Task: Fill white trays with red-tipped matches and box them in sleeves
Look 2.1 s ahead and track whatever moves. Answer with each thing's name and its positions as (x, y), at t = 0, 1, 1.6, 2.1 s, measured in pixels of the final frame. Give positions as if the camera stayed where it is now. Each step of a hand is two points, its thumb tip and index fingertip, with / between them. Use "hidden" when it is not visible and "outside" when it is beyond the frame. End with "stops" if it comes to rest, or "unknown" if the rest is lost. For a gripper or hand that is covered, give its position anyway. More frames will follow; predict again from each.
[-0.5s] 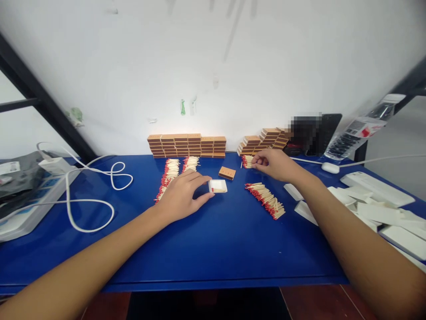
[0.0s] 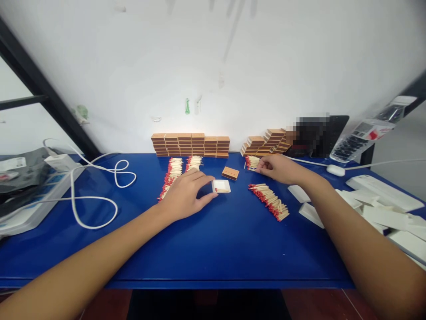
red-tipped match: (256, 170) (222, 187) hidden hidden
right hand: (257, 171)/(259, 173) (226, 187)/(228, 189) (257, 168)/(257, 171) (258, 170)/(258, 171)

